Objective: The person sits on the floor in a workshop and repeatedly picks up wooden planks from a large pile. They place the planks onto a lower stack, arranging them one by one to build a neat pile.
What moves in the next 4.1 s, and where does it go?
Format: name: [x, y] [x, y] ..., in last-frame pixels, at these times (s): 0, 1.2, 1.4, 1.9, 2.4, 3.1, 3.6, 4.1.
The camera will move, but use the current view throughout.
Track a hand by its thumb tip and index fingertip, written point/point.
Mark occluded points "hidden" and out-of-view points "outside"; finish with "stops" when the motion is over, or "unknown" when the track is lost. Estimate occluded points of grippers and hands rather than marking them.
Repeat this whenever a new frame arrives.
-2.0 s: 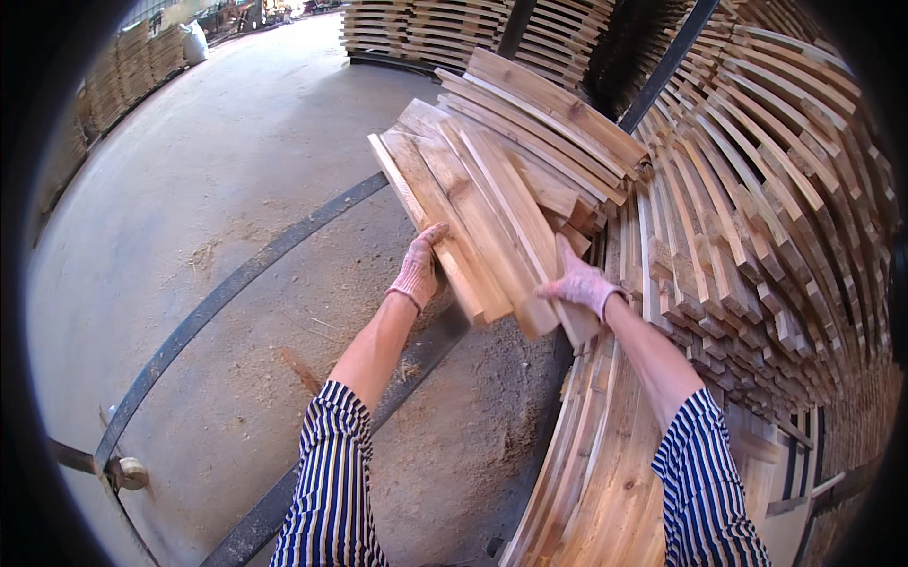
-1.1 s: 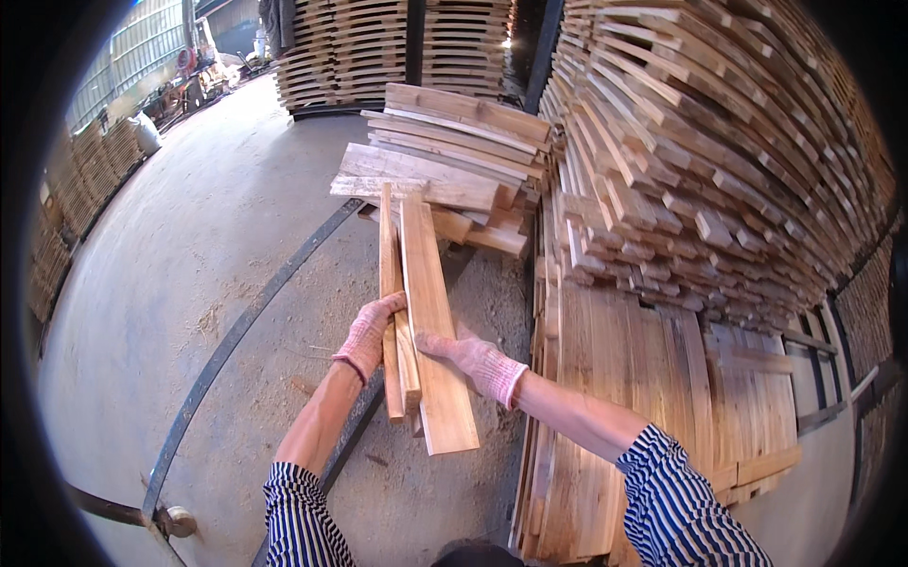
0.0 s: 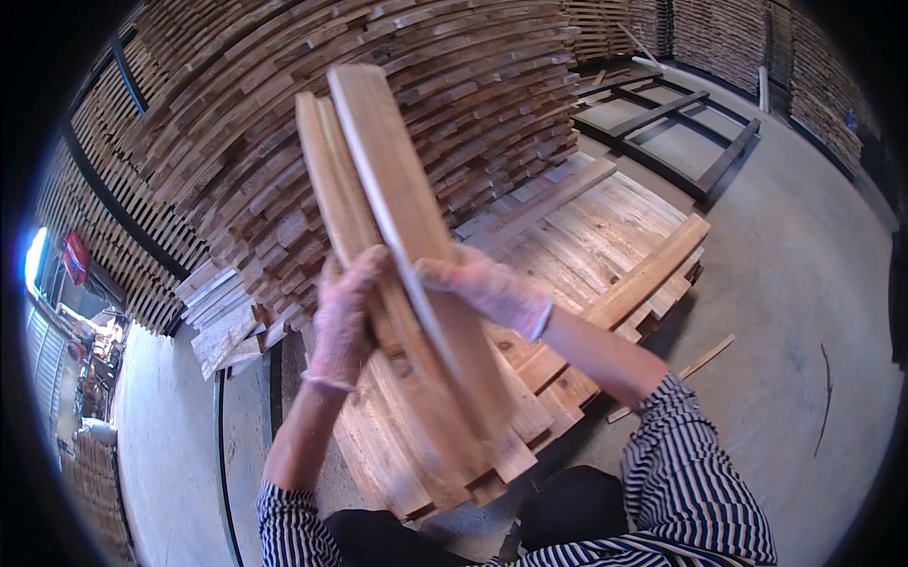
bunch of wooden planks: [397, 283] [459, 377] [458, 376] [456, 375] [478, 351] [530, 317] [565, 220] hidden
narrow wooden plank: hidden [586, 261] [587, 259] [593, 251] [531, 280] hidden hidden hidden
left hand: [387, 255]/[370, 245] [418, 343]/[454, 341] [421, 343]/[455, 342] [419, 344]/[452, 343] [441, 318]/[466, 312] [496, 287]/[533, 284] [481, 266]/[513, 244] [310, 389]/[290, 394]
right hand: [421, 277]/[406, 258] [533, 269]/[541, 237] [556, 264]/[564, 238] [566, 252]/[567, 221] [477, 304]/[482, 283] [534, 256]/[530, 240] [567, 228]/[562, 205] [565, 250]/[567, 228]

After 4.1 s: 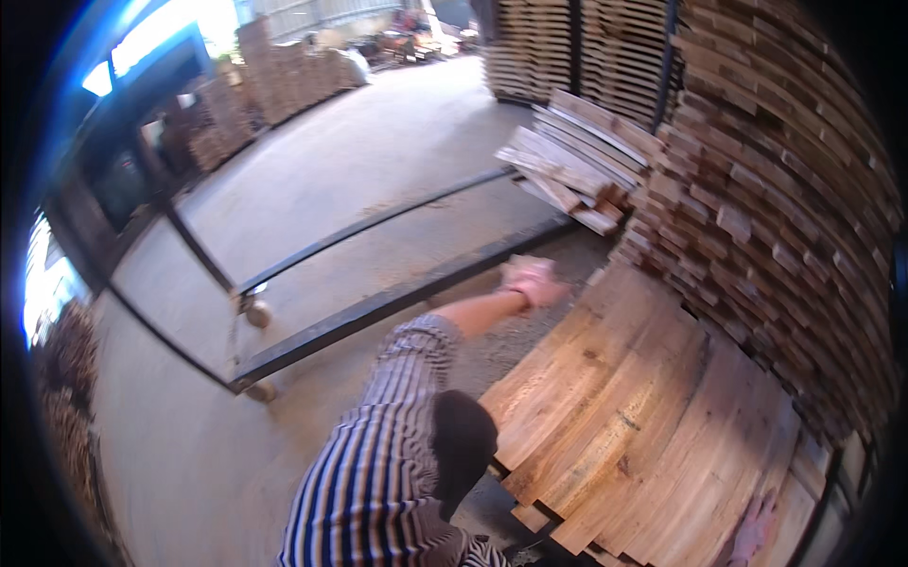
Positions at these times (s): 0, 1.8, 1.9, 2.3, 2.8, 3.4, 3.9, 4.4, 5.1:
bunch of pale wooden planks: [546, 167] [469, 235] [472, 243] [447, 229] [568, 191] [740, 505] [745, 519] [749, 535] [773, 528]
left hand: [570, 289]/[549, 265] [480, 235]/[488, 242] [474, 243]/[483, 250] [458, 242]/[472, 253] [512, 240]/[565, 233] [770, 440]/[766, 443] [771, 458]/[751, 471] [766, 475]/[760, 499] outside/[743, 555]
right hand: [755, 489]/[773, 481] [512, 252]/[521, 239] [509, 261]/[517, 249] [451, 265]/[495, 236] [553, 338]/[628, 249] [770, 508]/[790, 487] [763, 495]/[776, 478] [779, 512]/[782, 504] [792, 497]/[796, 490]

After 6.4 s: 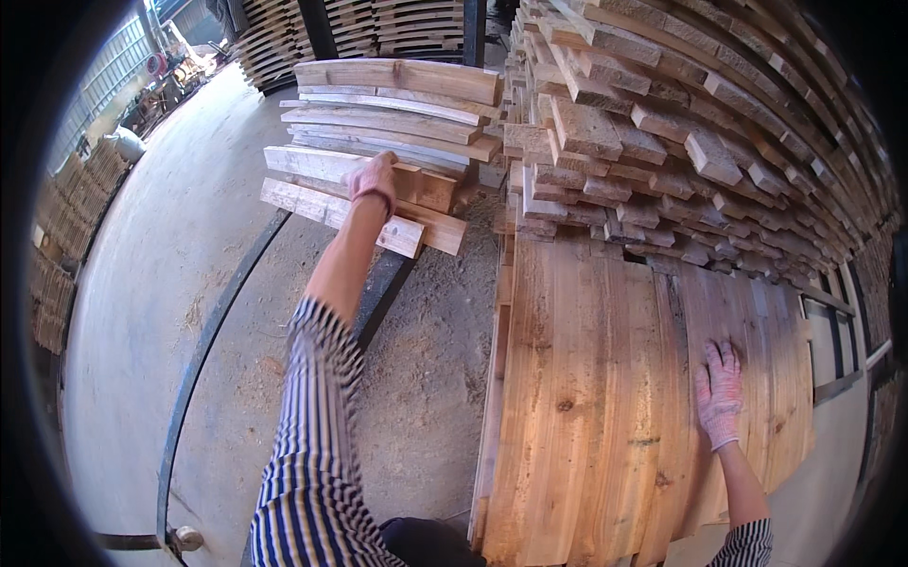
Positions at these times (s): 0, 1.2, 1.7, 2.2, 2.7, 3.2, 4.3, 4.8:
light wooden plank: [362, 173] [807, 495] [794, 443] [794, 441] [825, 386] [810, 379] hidden hidden
light wooden plank: hidden [828, 489] [865, 423] hidden hidden hidden hidden hidden
knotted wooden plank: [340, 215] [340, 215] [340, 215] [340, 215] [340, 215] hidden [373, 224] [353, 189]
left hand: [397, 159]/[377, 169] [733, 435]/[713, 347] [747, 354]/[749, 369] [755, 343]/[752, 359] [768, 454]/[784, 400] [773, 441]/[792, 395] [365, 208]/[358, 212] [357, 178]/[348, 189]
right hand: [702, 370]/[711, 343] [729, 451]/[749, 327] [808, 373]/[811, 354] [782, 348]/[786, 331] [821, 372]/[819, 361] [811, 355]/[816, 346] [672, 366]/[684, 325] [658, 357]/[671, 316]

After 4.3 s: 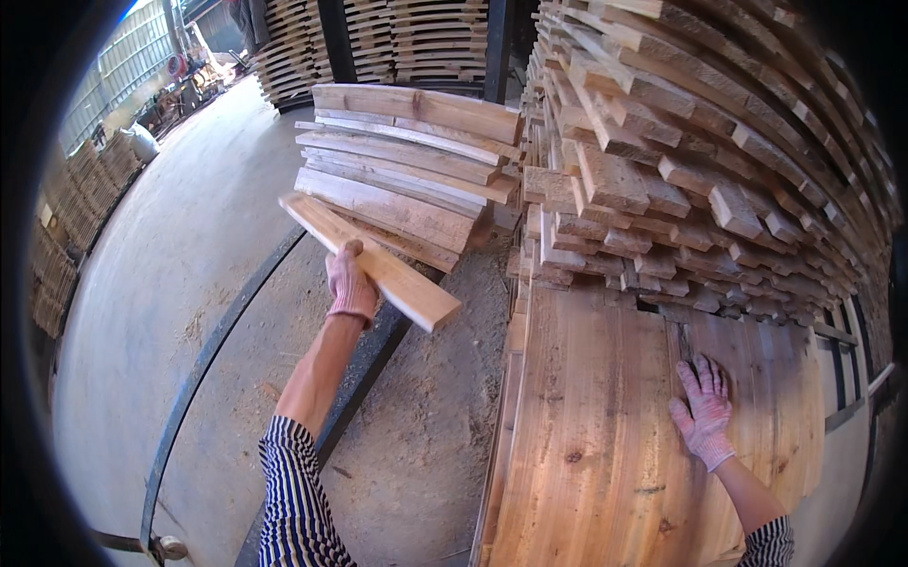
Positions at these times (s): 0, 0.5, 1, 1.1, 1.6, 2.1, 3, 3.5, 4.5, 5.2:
knotted wooden plank: [369, 258] [349, 219] [326, 232] [357, 238] [355, 310] [751, 490] [758, 471] [741, 495] hidden [772, 485]
long tan wooden plank: hidden [346, 233] [326, 255] [354, 257] [313, 348] [734, 386] [642, 506] [587, 538] stops
pale wooden slat: hidden hidden hidden hidden hidden hidden hidden hidden [325, 259] [840, 492]
pale wooden slat: hidden hidden hidden hidden hidden hidden hidden hidden [311, 289] outside
left hand: [361, 240]/[354, 243] [354, 207]/[344, 217] [334, 232]/[319, 248] [369, 244]/[362, 252] [334, 362]/[340, 355] [716, 550]/[734, 447] outside/[633, 522] [605, 533]/[632, 486] [317, 253]/[332, 259] [589, 481]/[481, 348]
right hand: [672, 407]/[685, 366] [659, 400]/[673, 358] [651, 392]/[663, 351] [663, 399]/[676, 360] [598, 405]/[625, 337] [831, 433]/[765, 355] [787, 479]/[782, 456] [753, 483]/[763, 437] [639, 411]/[657, 358] unknown

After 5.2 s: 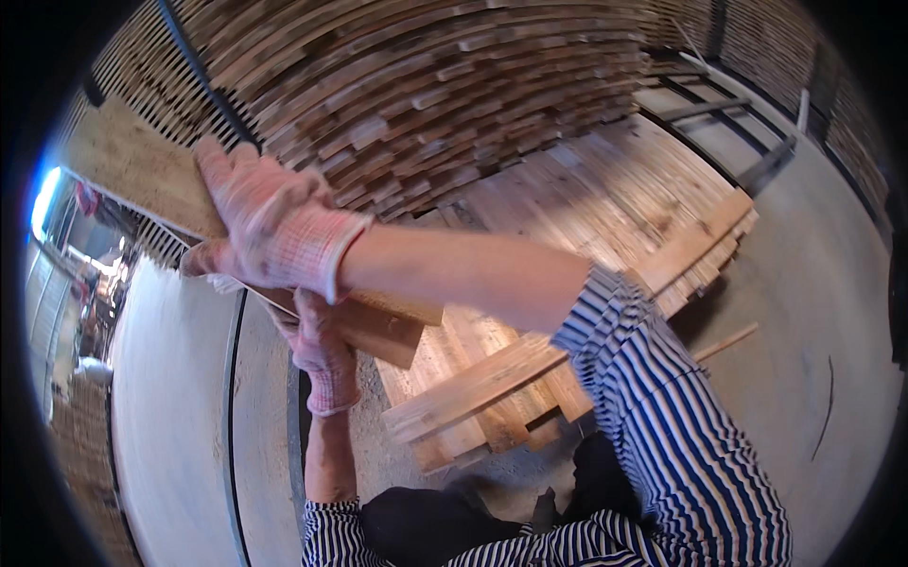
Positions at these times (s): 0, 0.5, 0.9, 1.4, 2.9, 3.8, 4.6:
pale wooden slat: [241, 227] [617, 158] [604, 172] [585, 162] [596, 158] stops
pale wooden slat: [305, 301] [428, 200] [462, 237] [428, 238] [439, 230] stops
bunch of broad wooden planks: hidden hidden hidden hidden [219, 281] [239, 362] [261, 239]
left hand: [303, 288]/[272, 275] [384, 278]/[380, 243] [425, 269]/[426, 239] [436, 247]/[428, 220] [318, 396]/[288, 386] [266, 375]/[280, 376] [303, 306]/[314, 291]
right hand: [202, 269]/[238, 189] [625, 153]/[612, 134] [616, 162]/[601, 151] [621, 152]/[605, 130] [287, 283]/[281, 246] [272, 393]/[284, 358] [354, 295]/[322, 201]

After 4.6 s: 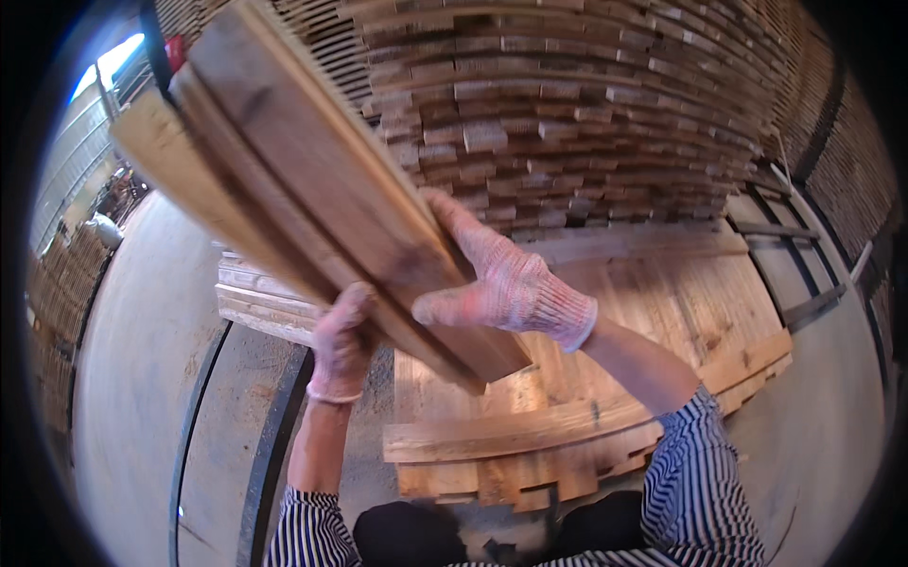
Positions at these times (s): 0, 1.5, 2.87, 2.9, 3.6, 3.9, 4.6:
bunch of broad wooden planks: [333, 213] [500, 370] [421, 362] [428, 363] [431, 363] [439, 364] [460, 366]
brown wooden plank: hidden [597, 358] [597, 344] [589, 348] [481, 361] stops
wooden plank with dark knot: hidden [673, 314] [673, 314] [673, 314] [622, 326] [526, 351] [526, 351]
tan wooden plank: hidden [670, 327] [670, 327] [670, 327] [670, 327] [670, 327] [565, 354]
left hand: [345, 293]/[361, 279] [521, 318]/[452, 277] [422, 315]/[404, 322] [425, 315]/[409, 324] [415, 315]/[396, 321] unknown
right hand: [418, 320]/[416, 196] [572, 346]/[586, 294] [573, 340]/[590, 308] [563, 343]/[581, 311] [599, 316]/[613, 290] [529, 313]/[542, 283] [527, 331]/[544, 288]

